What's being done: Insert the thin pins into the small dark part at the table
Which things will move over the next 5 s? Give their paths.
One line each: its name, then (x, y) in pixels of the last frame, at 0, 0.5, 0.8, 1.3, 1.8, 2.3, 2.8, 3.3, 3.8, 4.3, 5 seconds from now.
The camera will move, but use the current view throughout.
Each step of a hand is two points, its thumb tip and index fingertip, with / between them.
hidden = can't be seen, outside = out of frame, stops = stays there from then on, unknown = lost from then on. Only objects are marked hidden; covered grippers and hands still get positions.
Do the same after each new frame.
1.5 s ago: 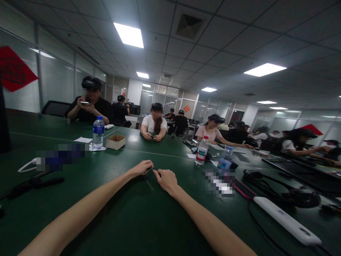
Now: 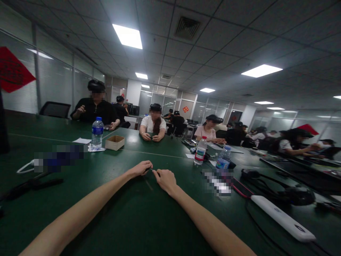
left hand: (153, 163)/(152, 167) (153, 164)/(152, 167) (152, 165)/(152, 167) (151, 161)/(151, 165) (151, 161)/(153, 161) (149, 168)/(152, 160) (151, 168)/(153, 164) (149, 162)/(151, 162) stops
right hand: (154, 171)/(157, 176) (154, 171)/(157, 176) (153, 172)/(157, 176) (150, 174)/(154, 178) (155, 168)/(157, 174) (156, 170)/(158, 175) (156, 170)/(158, 174) (156, 170)/(159, 174) (156, 169)/(159, 174) (158, 170)/(159, 173) (158, 170)/(157, 169)

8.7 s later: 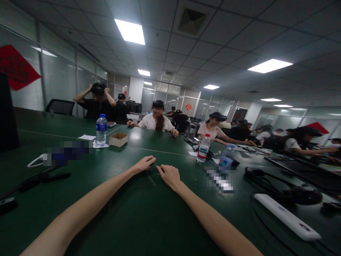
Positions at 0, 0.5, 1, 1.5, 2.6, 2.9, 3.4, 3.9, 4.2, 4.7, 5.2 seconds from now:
small dark part: (151, 165) (151, 165) (151, 165) (152, 165) hidden hidden (152, 166) (147, 158) (149, 161) (152, 165) (151, 164)
left hand: (156, 159)/(154, 163) (155, 159)/(153, 163) (154, 159)/(153, 164) (155, 159)/(153, 164) (156, 160)/(153, 164) (156, 160)/(153, 164) (155, 159)/(151, 164) (149, 151)/(148, 157) (153, 154)/(150, 160) (155, 158)/(152, 163) (154, 159)/(153, 163)

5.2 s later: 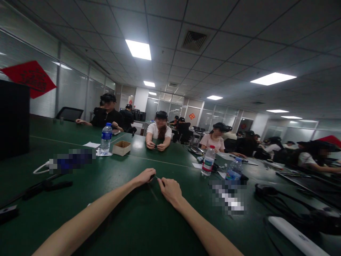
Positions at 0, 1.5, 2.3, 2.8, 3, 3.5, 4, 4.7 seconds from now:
thin metal pin: (158, 178) (154, 179) (157, 177) (157, 178) (156, 179) (148, 186) (156, 178) (157, 179)
right hand: (159, 180)/(162, 184) (157, 181)/(161, 186) (159, 180)/(160, 182) (158, 180)/(161, 186) (158, 180)/(161, 186) (152, 187)/(157, 190) (158, 180)/(161, 186) (158, 180)/(162, 186)

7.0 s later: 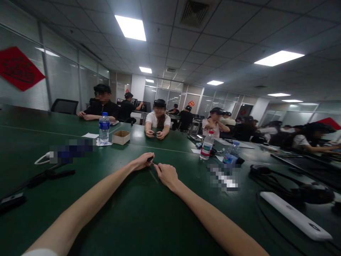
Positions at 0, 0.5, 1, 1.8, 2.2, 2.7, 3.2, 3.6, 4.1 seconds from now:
small dark part: (150, 159) (151, 160) (151, 161) (153, 158) (154, 157) (158, 160) (157, 158) stops
thin metal pin: (154, 164) (155, 164) (155, 163) (161, 160) (160, 160) (160, 160) (160, 160) (160, 161) (162, 161)
left hand: (154, 153)/(153, 158) (155, 153)/(155, 158) (155, 153)/(154, 158) (157, 156)/(157, 161) (158, 155)/(157, 158) (158, 163)/(158, 158) (156, 161)/(158, 159) stops
right hand: (156, 166)/(159, 170) (156, 166)/(159, 170) (156, 166)/(159, 170) (161, 163)/(162, 167) (162, 162)/(163, 167) (162, 162)/(163, 166) (162, 162)/(163, 166) (162, 162)/(164, 165) (165, 163)/(166, 167)

